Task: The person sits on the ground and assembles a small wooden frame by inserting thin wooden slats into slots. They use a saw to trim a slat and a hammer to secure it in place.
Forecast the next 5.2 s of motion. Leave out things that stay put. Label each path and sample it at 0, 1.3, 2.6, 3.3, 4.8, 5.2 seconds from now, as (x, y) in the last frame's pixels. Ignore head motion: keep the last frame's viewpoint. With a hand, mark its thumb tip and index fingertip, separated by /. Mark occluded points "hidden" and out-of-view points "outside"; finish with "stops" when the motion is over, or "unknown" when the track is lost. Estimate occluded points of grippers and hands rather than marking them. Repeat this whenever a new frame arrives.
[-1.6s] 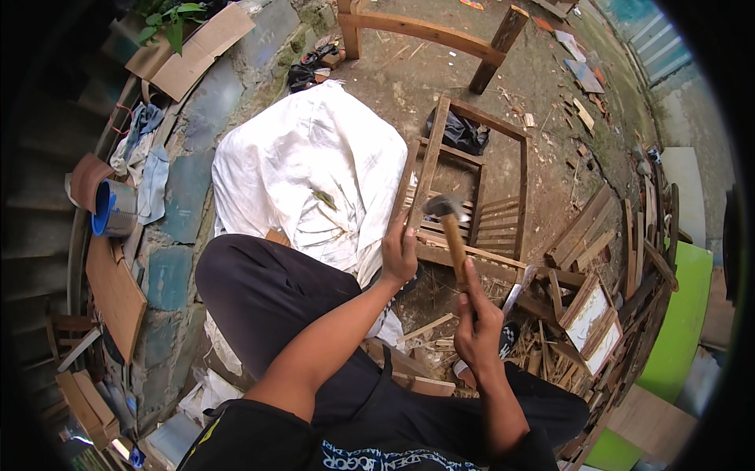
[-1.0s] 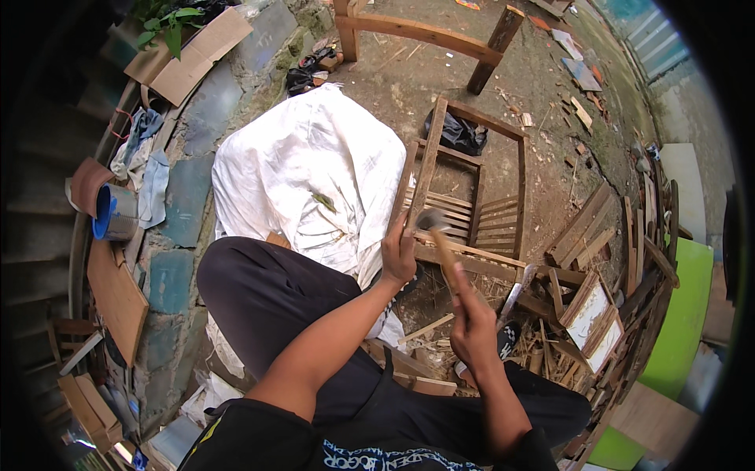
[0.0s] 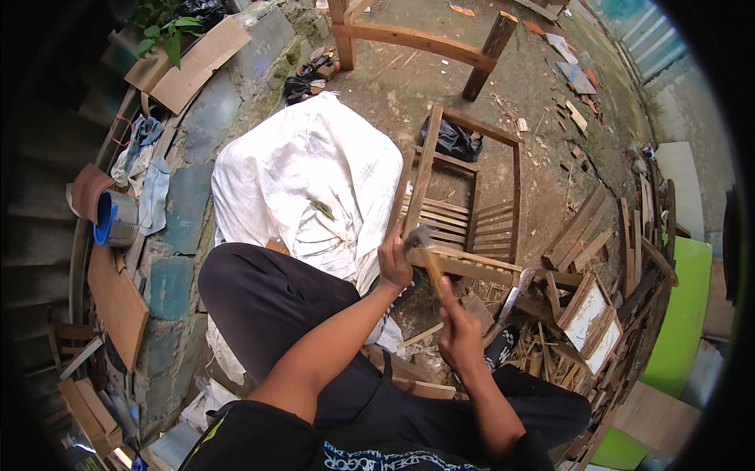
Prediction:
hammer with wooden handle: (429, 265) (555, 296) (496, 299) (489, 312) (489, 312) hidden
small slatted wooden frame: (461, 201) (447, 195) (427, 184) (410, 174) (450, 184) (466, 152)
left hand: (398, 239)/(403, 220) (393, 229)/(397, 211) (460, 239)/(440, 242) (407, 201)/(394, 223) (520, 232)/(517, 221) (608, 311)/(605, 303)
right hand: (450, 312)/(452, 277) (534, 320)/(540, 311) (497, 289)/(496, 281) (450, 294)/(482, 263) (539, 305)/(550, 291) (577, 378)/(585, 362)

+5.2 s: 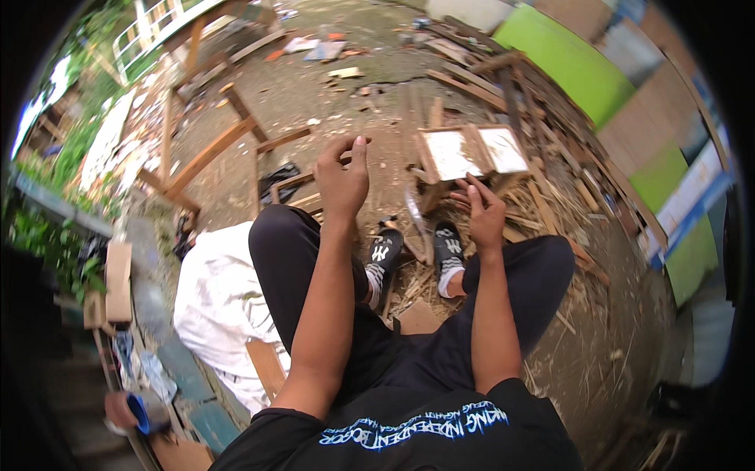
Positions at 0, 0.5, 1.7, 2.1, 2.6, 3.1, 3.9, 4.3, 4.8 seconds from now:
hand saw: hidden hidden (504, 262) (500, 268) (567, 213) (612, 149) (544, 203) stops
left hand: (364, 139)/(367, 139) (496, 197)/(492, 195) (489, 291)/(492, 279) (480, 276)/(478, 267) (545, 223)/(542, 219) (599, 146)/(595, 132) (537, 199)/(531, 194) (528, 203)/(527, 199) (532, 196)/(532, 193)
right hand: (472, 186)/(467, 173) (523, 231)/(522, 221) (507, 317)/(508, 316) (531, 309)/(530, 307) (595, 273)/(594, 267) (646, 273)/(644, 263) (567, 277)/(564, 276) (541, 243)/(537, 241) (525, 231)/(531, 232)

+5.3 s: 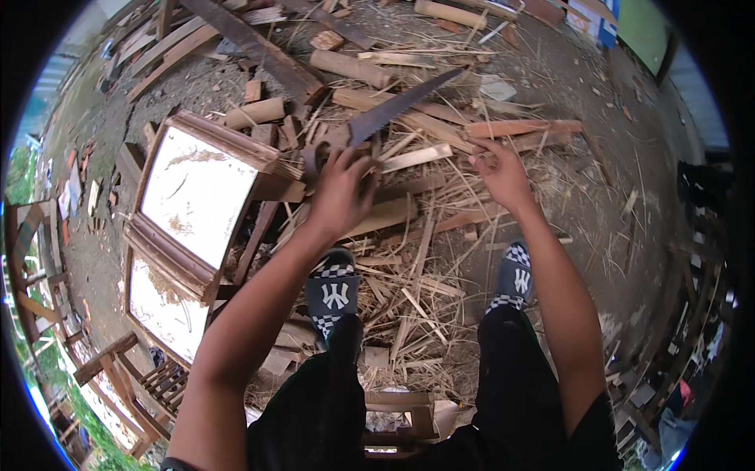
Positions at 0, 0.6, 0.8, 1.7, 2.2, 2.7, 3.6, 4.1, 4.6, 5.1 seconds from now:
thin wooden slat: (528, 243) (533, 246) (542, 251) (493, 214) (449, 242) (428, 232) (457, 288) (435, 301) hidden hidden
left hand: (377, 176)/(376, 168) (440, 247)/(446, 238) (443, 235)/(449, 226) (448, 212)/(441, 214) (429, 251)/(420, 245) (382, 245)/(379, 238) (395, 266)/(403, 253) (381, 303)/(405, 277) (385, 312)/(396, 296) (390, 312)/(394, 300)
right hand: (474, 159)/(474, 142) (507, 259)/(506, 246) (521, 251)/(518, 240) (550, 225)/(537, 221) (456, 256)/(451, 247) (430, 251)/(428, 241) (449, 257)/(453, 254) (473, 255)/(467, 247) (425, 274)/(414, 268) (420, 279)/(413, 272)

